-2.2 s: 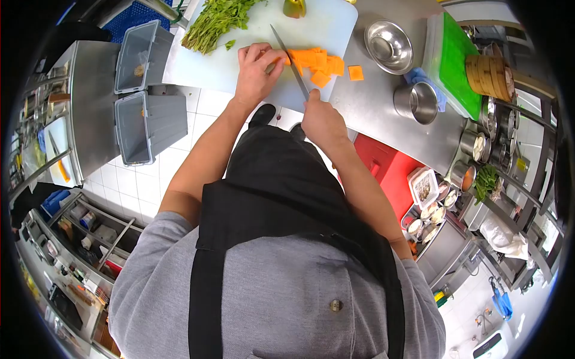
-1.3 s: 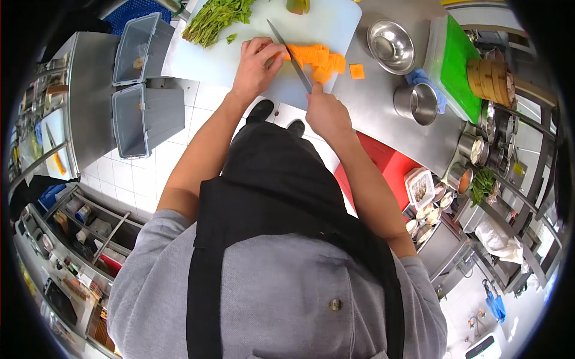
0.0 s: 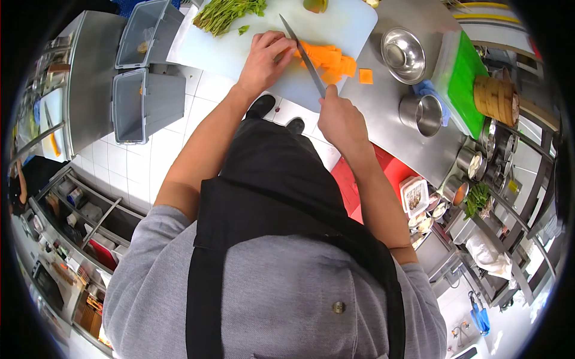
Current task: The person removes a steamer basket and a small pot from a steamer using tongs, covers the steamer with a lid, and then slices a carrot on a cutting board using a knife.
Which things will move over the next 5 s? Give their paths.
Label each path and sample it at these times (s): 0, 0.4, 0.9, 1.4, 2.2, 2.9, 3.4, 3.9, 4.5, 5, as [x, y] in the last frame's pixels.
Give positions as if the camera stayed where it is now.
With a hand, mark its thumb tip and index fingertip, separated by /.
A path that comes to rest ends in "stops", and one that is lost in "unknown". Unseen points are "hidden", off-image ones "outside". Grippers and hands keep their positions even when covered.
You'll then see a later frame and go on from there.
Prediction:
kitchen knife: [308, 63] [303, 61] [304, 64] [301, 63] [308, 66] [300, 63] [306, 71] [309, 77] [308, 74] [304, 72]
right hand: [325, 106]/[332, 100] [317, 101]/[324, 94] [322, 109]/[328, 100] [322, 106]/[323, 95] [330, 115]/[335, 105] [316, 97]/[322, 87] [325, 112]/[332, 106] [329, 117]/[338, 116] [331, 120]/[338, 114] [326, 111]/[330, 104]

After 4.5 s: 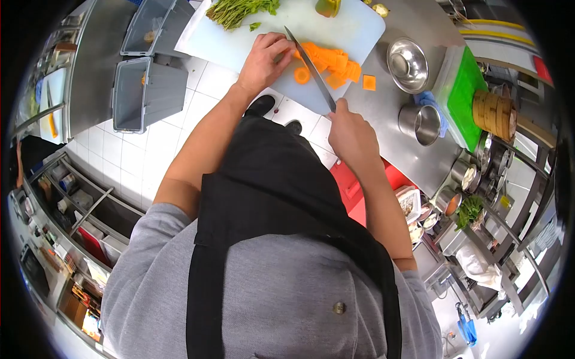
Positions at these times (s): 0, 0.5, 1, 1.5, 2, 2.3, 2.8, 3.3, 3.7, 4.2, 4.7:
carrot piece: [296, 53] [294, 54] [293, 53] [291, 53] [290, 52] [290, 53] [289, 53] [288, 52] stops
right hand: [334, 121]/[341, 116] [328, 113]/[333, 107] [338, 127]/[344, 122] [335, 121]/[341, 114] [329, 113]/[333, 102] [329, 119]/[339, 117] [325, 110]/[334, 108] [326, 113]/[330, 106] [329, 121]/[339, 119] [331, 119]/[337, 112] [324, 117]/[329, 109]

